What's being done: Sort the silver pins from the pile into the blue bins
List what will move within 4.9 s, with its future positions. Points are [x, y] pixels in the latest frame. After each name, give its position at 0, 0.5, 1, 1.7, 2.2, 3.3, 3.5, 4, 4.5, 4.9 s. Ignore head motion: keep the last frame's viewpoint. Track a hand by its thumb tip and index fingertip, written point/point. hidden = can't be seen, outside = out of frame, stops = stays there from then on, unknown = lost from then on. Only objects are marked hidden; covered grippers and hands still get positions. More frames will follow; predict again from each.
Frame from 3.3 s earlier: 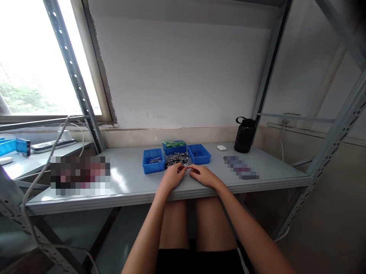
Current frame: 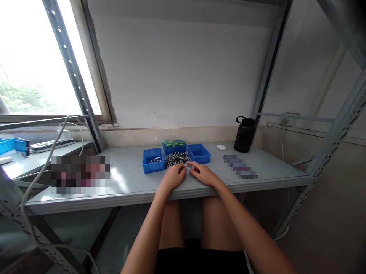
silver pin: [188, 167] [188, 166] [188, 166] [190, 152] hidden hidden hidden hidden hidden hidden
silver pin: hidden hidden hidden hidden hidden hidden [183, 161] [185, 166] stops
right hand: [191, 172]/[185, 165] [191, 171]/[186, 164] [189, 169]/[188, 168] [188, 155]/[189, 153] unknown

